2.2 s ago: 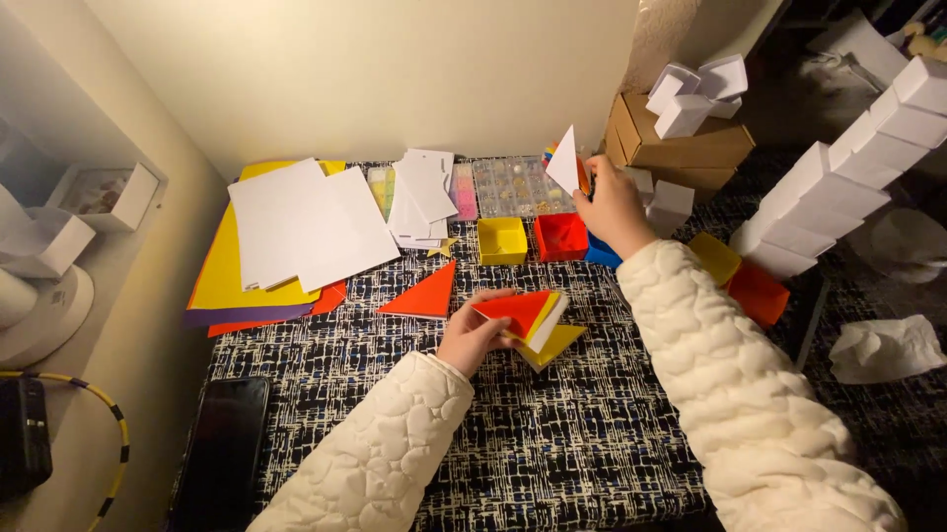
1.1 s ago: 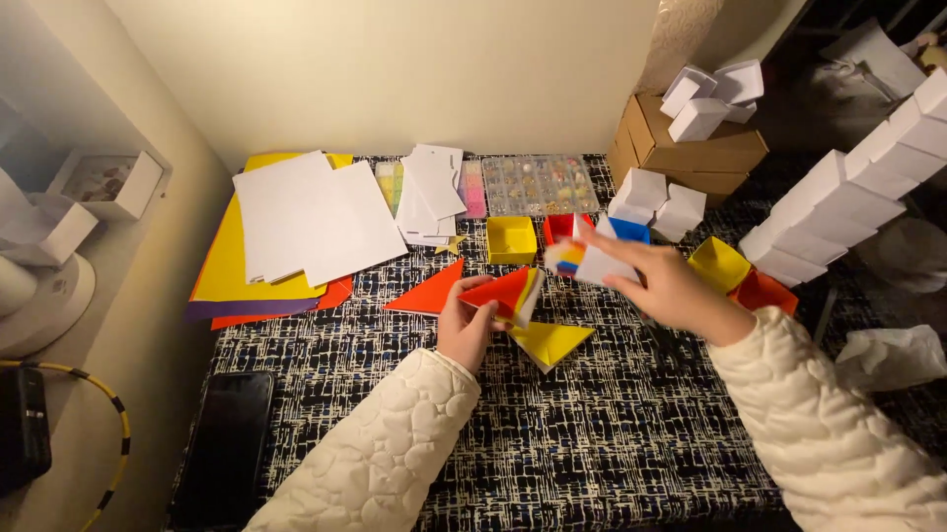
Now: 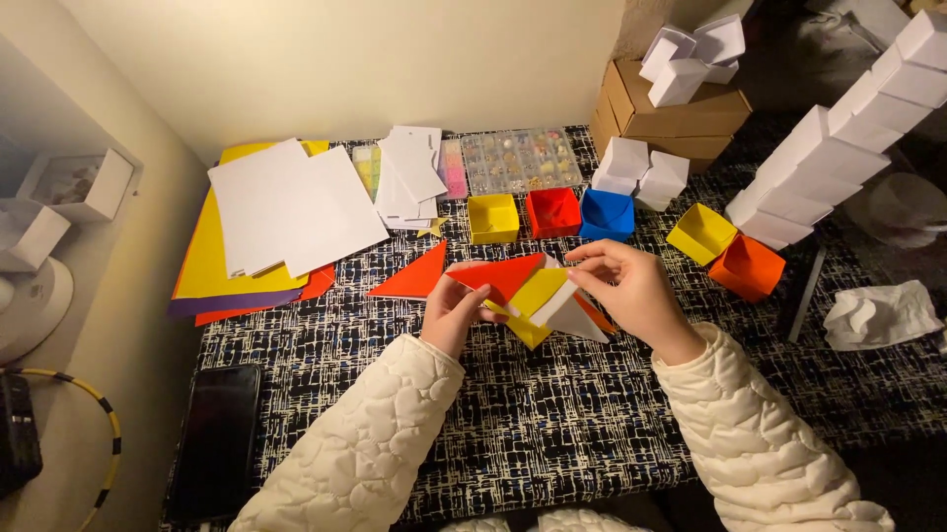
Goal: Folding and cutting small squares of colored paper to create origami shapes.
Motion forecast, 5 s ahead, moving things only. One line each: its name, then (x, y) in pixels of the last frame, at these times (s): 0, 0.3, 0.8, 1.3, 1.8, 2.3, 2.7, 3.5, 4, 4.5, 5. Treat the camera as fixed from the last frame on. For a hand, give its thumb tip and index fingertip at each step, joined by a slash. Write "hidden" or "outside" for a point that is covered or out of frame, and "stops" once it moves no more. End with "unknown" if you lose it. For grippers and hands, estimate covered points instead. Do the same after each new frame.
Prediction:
white-topped stack of multicolored paper triangles: (580, 316) (580, 316) (580, 316) (580, 316) (580, 316) (580, 316) (580, 316) (603, 285) (605, 276) (595, 282) (585, 295)
bunch of red and yellow paper triangles: (513, 284) (495, 272) (526, 289) (521, 292) (542, 331) (552, 300) (539, 276) (510, 267) (519, 279) (535, 303) (539, 306)
left hand: (490, 286)/(486, 262) (478, 280)/(474, 259) (497, 285)/(512, 278) (510, 297)/(513, 284) (535, 325)/(538, 297) (548, 330)/(531, 298) (535, 313)/(518, 282) (501, 288)/(498, 283) (505, 302)/(499, 292) (518, 324)/(510, 310) (521, 330)/(516, 300)
right hand: (571, 274)/(569, 260) (626, 261)/(626, 251) (577, 284)/(580, 277) (557, 307)/(565, 301) (572, 309)/(568, 296) (594, 286)/(599, 284) (581, 266)/(591, 280) (582, 297)/(581, 285) (588, 287)/(583, 278) (578, 286)/(576, 277) (565, 303)/(566, 273)

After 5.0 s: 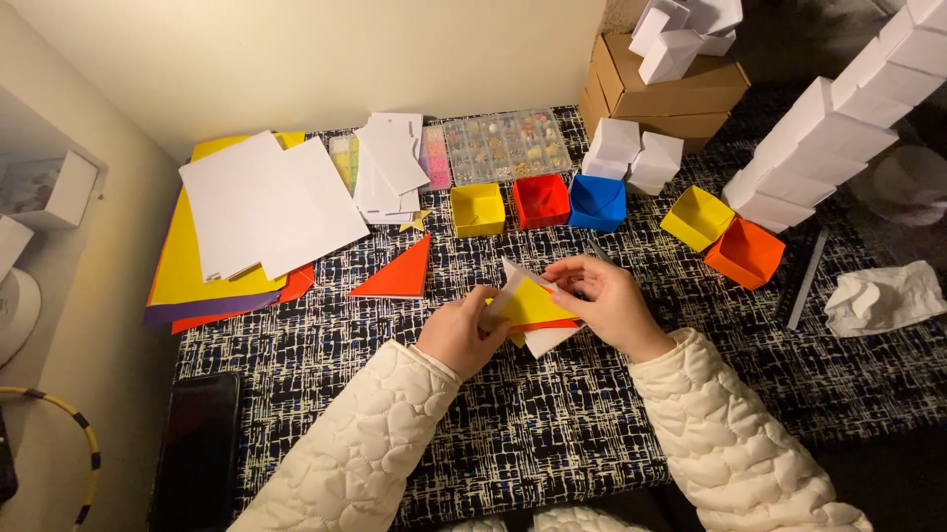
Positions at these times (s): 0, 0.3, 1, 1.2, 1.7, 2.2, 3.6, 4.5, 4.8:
white-topped stack of multicolored paper triangles: (545, 318) (541, 326) (524, 312) stops
bunch of red and yellow paper triangles: (522, 304) (524, 303) (505, 302) (505, 302) (505, 309) (502, 303) stops
left hand: (505, 329)/(498, 297) (509, 328)/(498, 270) (498, 314)/(495, 293) (506, 320)/(498, 291) (510, 333)/(497, 307) (511, 308)/(495, 310) (518, 324)/(500, 307) (509, 317)/(492, 300) (509, 324)/(499, 299)
right hand: (548, 301)/(549, 269) (546, 299)/(544, 272) (550, 308)/(552, 272) (554, 306)/(552, 263) (551, 305)/(545, 270) (556, 308)/(555, 282) (558, 300)/(556, 292) (560, 302)/(560, 295) (559, 303)/(559, 301)

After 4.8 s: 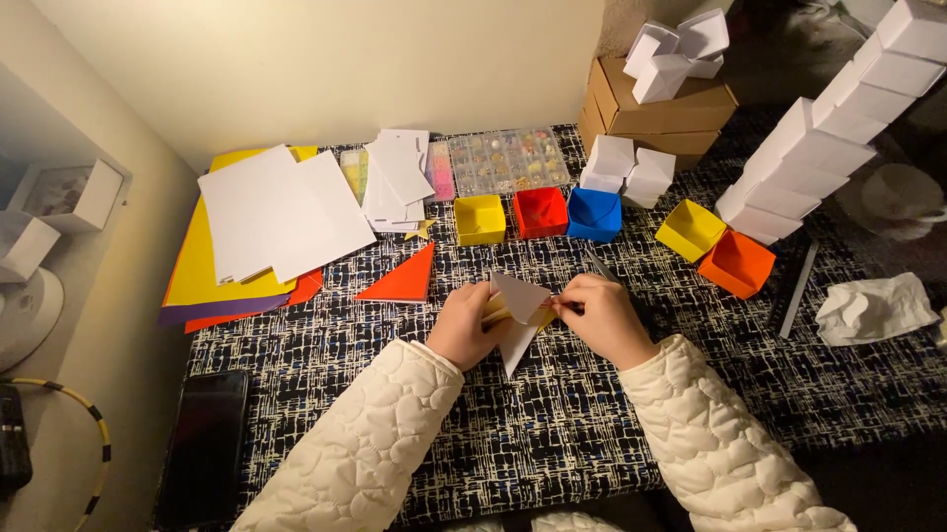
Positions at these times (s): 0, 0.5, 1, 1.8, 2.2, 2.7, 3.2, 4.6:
white-topped stack of multicolored paper triangles: (521, 316) (514, 313) (514, 313) (510, 313) (503, 297) (504, 301) (513, 302) (526, 290)
left hand: (510, 328)/(499, 303) (506, 318)/(498, 299) (514, 329)/(500, 298) (511, 332)/(507, 305) (515, 331)/(513, 302) (516, 328)/(517, 307) (492, 295)/(496, 277) (506, 316)/(501, 282)
right hand: (558, 308)/(557, 306) (548, 310)/(547, 294) (541, 311)/(542, 291) (544, 315)/(532, 286) (541, 328)/(532, 285) (535, 323)/(531, 289) (539, 315)/(540, 290) (556, 293)/(542, 267)

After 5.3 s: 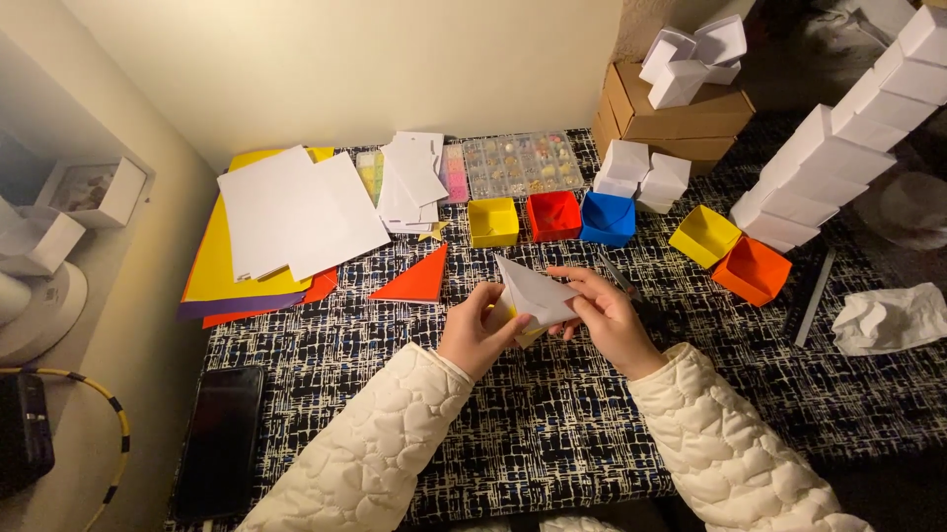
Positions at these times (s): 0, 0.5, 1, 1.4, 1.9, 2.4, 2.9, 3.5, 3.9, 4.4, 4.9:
white-topped stack of multicolored paper triangles: (534, 294) (530, 295) (526, 295) (524, 293) (530, 310) (545, 141) (546, 151) (537, 147) stops
folded yellow paper triangle: (527, 337) (527, 337) (527, 337) (527, 337) (527, 337) (527, 337) (527, 337) (526, 314) (519, 313) (531, 300) (520, 288)
left hand: (528, 318)/(509, 297) (526, 311)/(509, 298) (516, 299)/(504, 297) (518, 305)/(506, 296) (519, 315)/(515, 299) (514, 306)/(516, 304) (492, 290)/(494, 287) (527, 328)/(510, 296) (533, 341)/(510, 292) (519, 313)/(500, 274) (497, 296)/(499, 267)
right hand: (573, 297)/(551, 272) (565, 298)/(538, 276) (552, 317)/(538, 295) (555, 299)/(556, 279) (544, 324)/(539, 315) (554, 155)/(562, 150) (567, 151)/(575, 141) (576, 261)/(562, 260) (542, 324)/(531, 304) (541, 317)/(541, 288) (546, 301)/(538, 301)

